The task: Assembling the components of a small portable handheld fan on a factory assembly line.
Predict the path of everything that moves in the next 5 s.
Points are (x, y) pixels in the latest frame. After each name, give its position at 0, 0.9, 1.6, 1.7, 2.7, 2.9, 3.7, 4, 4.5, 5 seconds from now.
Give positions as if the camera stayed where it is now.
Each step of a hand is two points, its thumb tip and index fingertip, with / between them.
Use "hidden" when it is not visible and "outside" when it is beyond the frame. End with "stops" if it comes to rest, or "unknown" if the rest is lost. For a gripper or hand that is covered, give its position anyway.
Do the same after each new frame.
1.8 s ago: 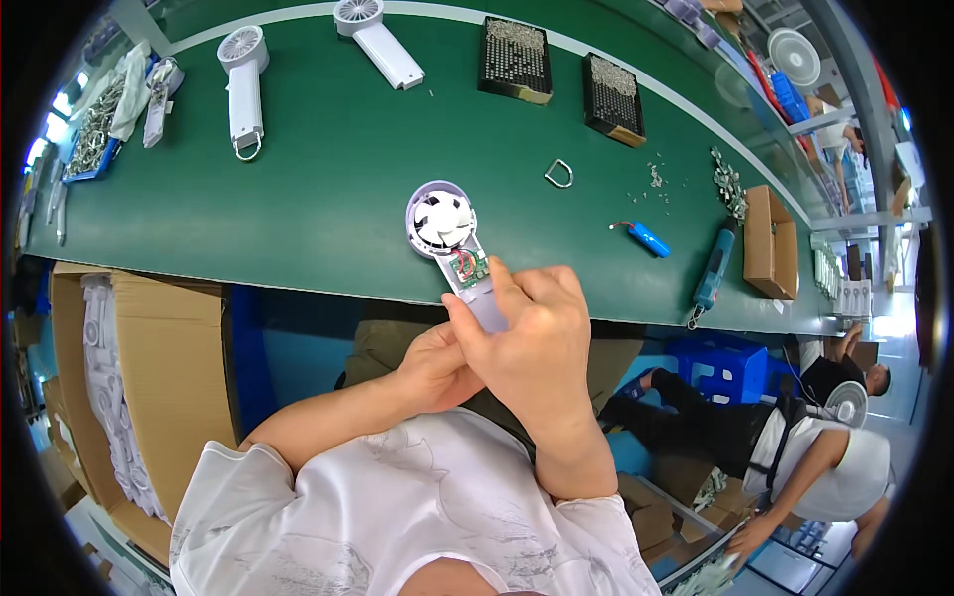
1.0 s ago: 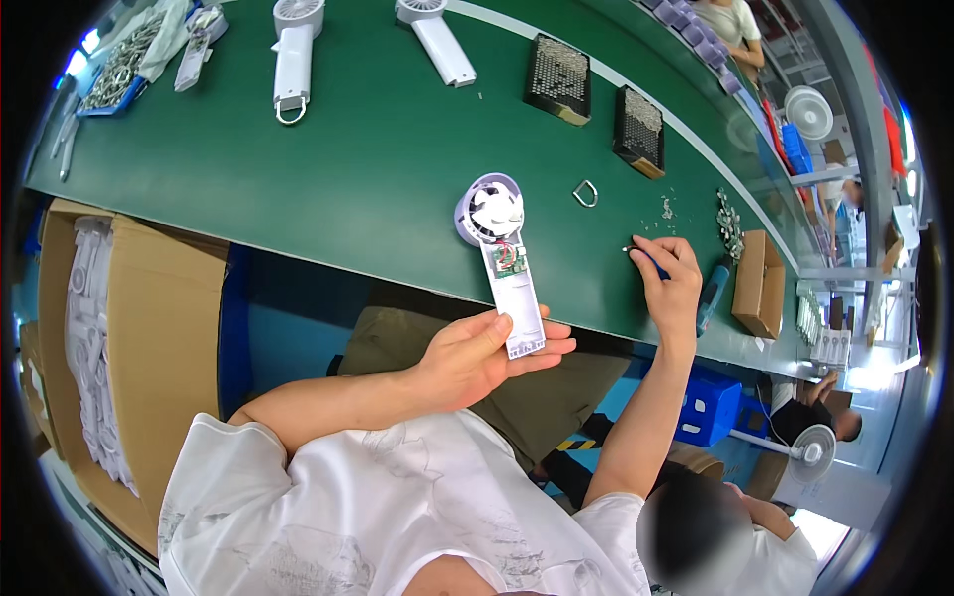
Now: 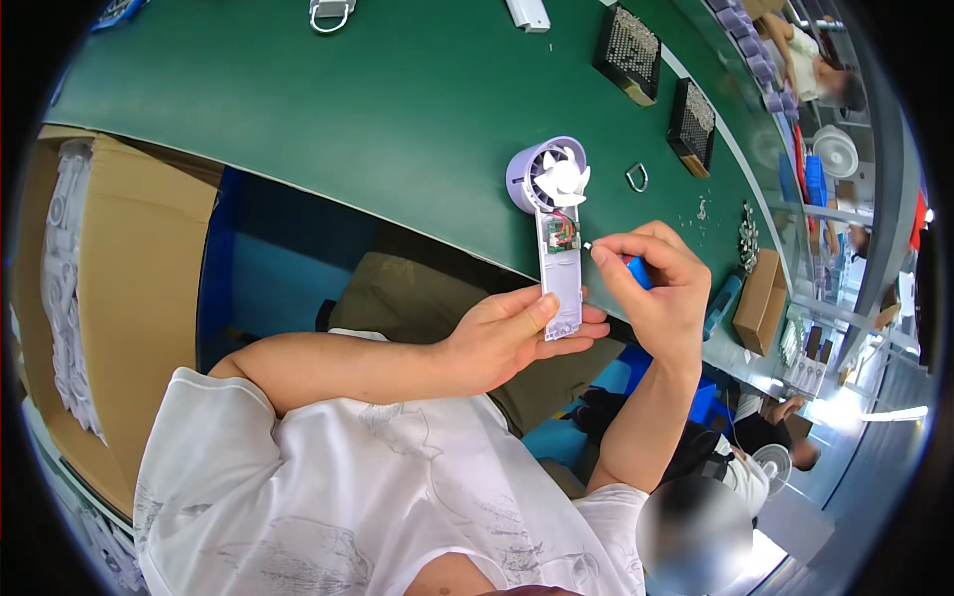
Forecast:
blue cylindrical battery with wire: (639, 273) (629, 272) (609, 305) (597, 302) (586, 298) (582, 294) (574, 283) stops
right hand: (601, 257)/(602, 245) (599, 256)/(604, 248) (625, 251)/(628, 243) (615, 250)/(619, 243) (587, 308)/(605, 257) (580, 293)/(606, 248) (576, 274)/(593, 243) (573, 280)/(593, 241) (570, 284)/(587, 250) (570, 280)/(589, 260)

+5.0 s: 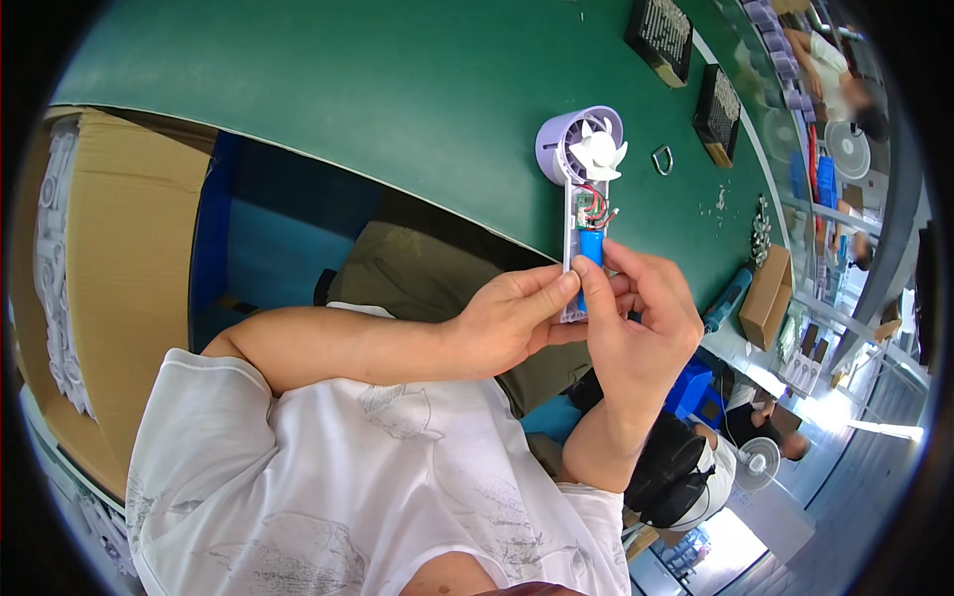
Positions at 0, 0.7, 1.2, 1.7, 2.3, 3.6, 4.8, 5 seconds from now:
left hand: (566, 272)/(608, 276) (563, 270)/(606, 278) (564, 269)/(610, 277) (563, 276)/(604, 285) (562, 278)/(600, 277) (586, 282)/(607, 290) (589, 272)/(606, 295) (588, 274)/(606, 293)
right hand: (589, 262)/(611, 242) (593, 311)/(600, 269) (592, 299)/(600, 265) (592, 279)/(615, 241) (585, 276)/(597, 239) (591, 231)/(589, 234) (626, 232)/(623, 215) (621, 241)/(622, 224)

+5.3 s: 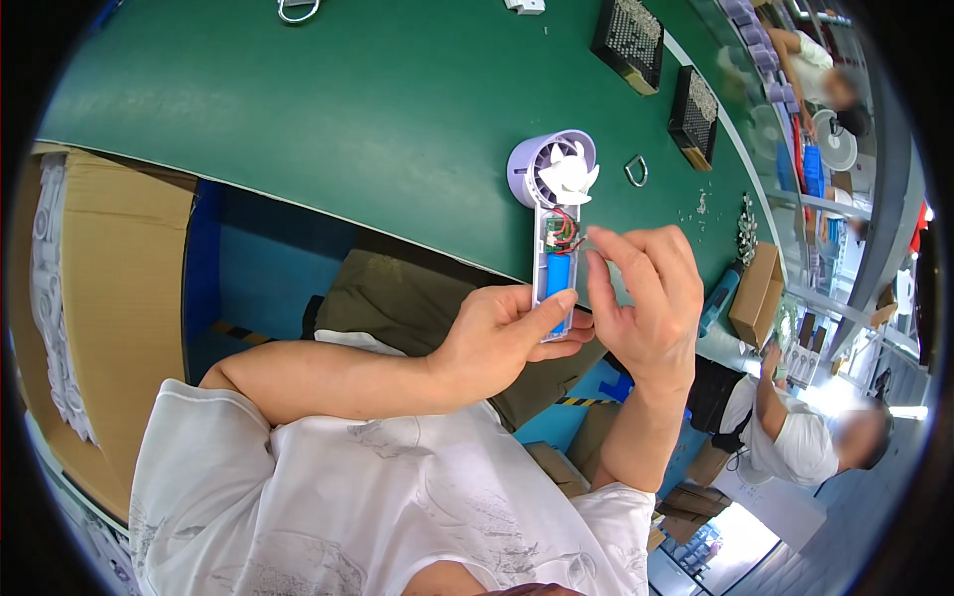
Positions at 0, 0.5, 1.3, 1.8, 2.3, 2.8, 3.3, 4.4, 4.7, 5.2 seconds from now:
right hand: (601, 258)/(597, 236) (600, 260)/(599, 246) (592, 267)/(597, 251) (600, 263)/(599, 254) (598, 264)/(606, 260) (595, 254)/(603, 252) (597, 255)/(599, 250) (598, 267)/(596, 246) stops

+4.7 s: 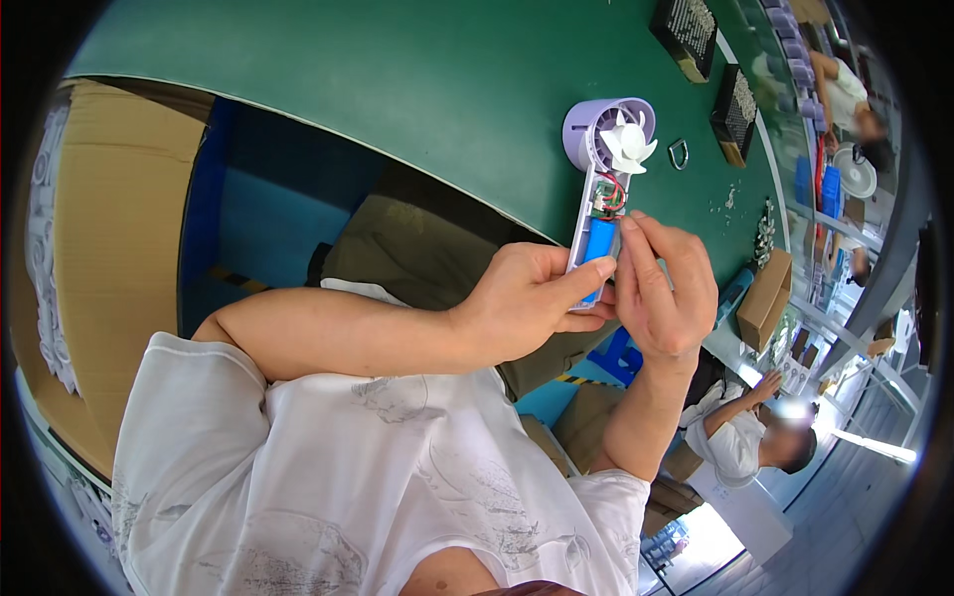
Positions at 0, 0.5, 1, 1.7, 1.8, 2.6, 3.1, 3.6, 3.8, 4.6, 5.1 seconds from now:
purple fan body with white blades and circuit board: (605, 195) (601, 195) (600, 193) (602, 193) (603, 193) (604, 196) (611, 201) (615, 204) (612, 201) (596, 197) (586, 185)
blue cylindrical battery with wire: (596, 256) (593, 255) (591, 253) (592, 254) (592, 254) (594, 256) (600, 259) (603, 262) (601, 261) (587, 252) (571, 243)
right hand: (631, 245)/(634, 219) (626, 245)/(632, 219) (628, 242)/(635, 215) (633, 226)/(643, 220) (634, 226)/(643, 222) (630, 230)/(640, 223) (633, 237)/(644, 227) (637, 239)/(646, 227) (635, 235)/(645, 224) (628, 261)/(646, 240) (544, 281)/(610, 242)

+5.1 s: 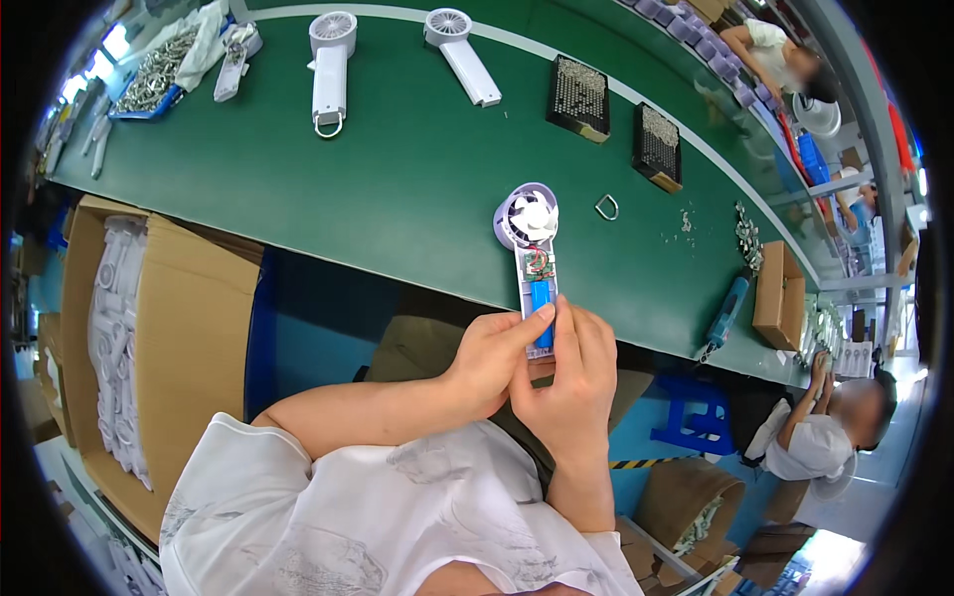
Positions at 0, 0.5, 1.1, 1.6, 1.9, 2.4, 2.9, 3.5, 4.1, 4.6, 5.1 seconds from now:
blue cylindrical battery with wire: (541, 313) (538, 309) (538, 312) (542, 308) (546, 305) (555, 308) (563, 313) (560, 312) (556, 310) (552, 302) hidden
pale lavender fan cover with round grille: (464, 58) (464, 58) (464, 58) (464, 58) (464, 58) (464, 58) (509, 54) (589, 252) (565, 252) (548, 251) (543, 252)
left hand: (543, 306)/(558, 325) (536, 301)/(552, 321) (534, 308)/(548, 327) (541, 294)/(552, 326) (552, 299)/(569, 341) (560, 300)/(574, 343) (567, 304)/(580, 345) (563, 305)/(580, 348) stops
right hand: (527, 349)/(563, 299) (525, 326)/(561, 279) (527, 322)/(556, 280) (529, 320)/(558, 276) (554, 333)/(578, 265) (474, 67)/(507, 44) (507, 65)/(520, 59) (590, 294)/(620, 247) (574, 288)/(598, 239) (561, 282)/(578, 233) (550, 283)/(576, 236)

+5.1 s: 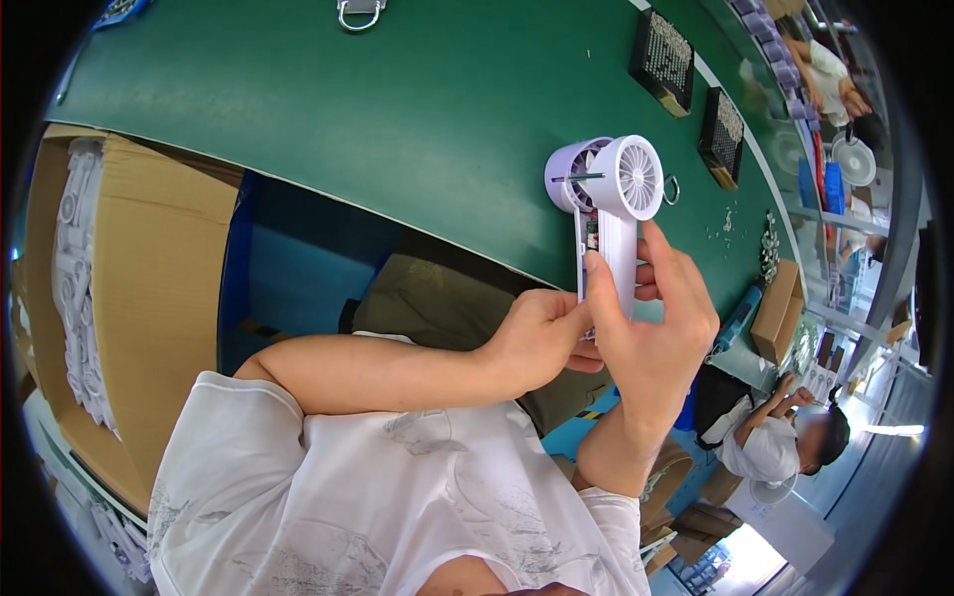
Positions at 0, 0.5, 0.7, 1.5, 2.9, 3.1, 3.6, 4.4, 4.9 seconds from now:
left hand: (601, 289)/(610, 331) (603, 296)/(614, 329) (602, 298)/(615, 330) (517, 191)/(573, 107) (553, 206)/(678, 161) (554, 204)/(661, 170) (559, 201)/(671, 156) (556, 200)/(678, 153) (550, 206)/(656, 141)
right hand: (603, 264)/(646, 220) (574, 238)/(618, 226) (575, 242)/(618, 231) (579, 250)/(619, 239) (580, 255)/(641, 212) (584, 245)/(645, 209) (583, 240)/(642, 213) (578, 247)/(641, 210) (568, 240)/(669, 211)

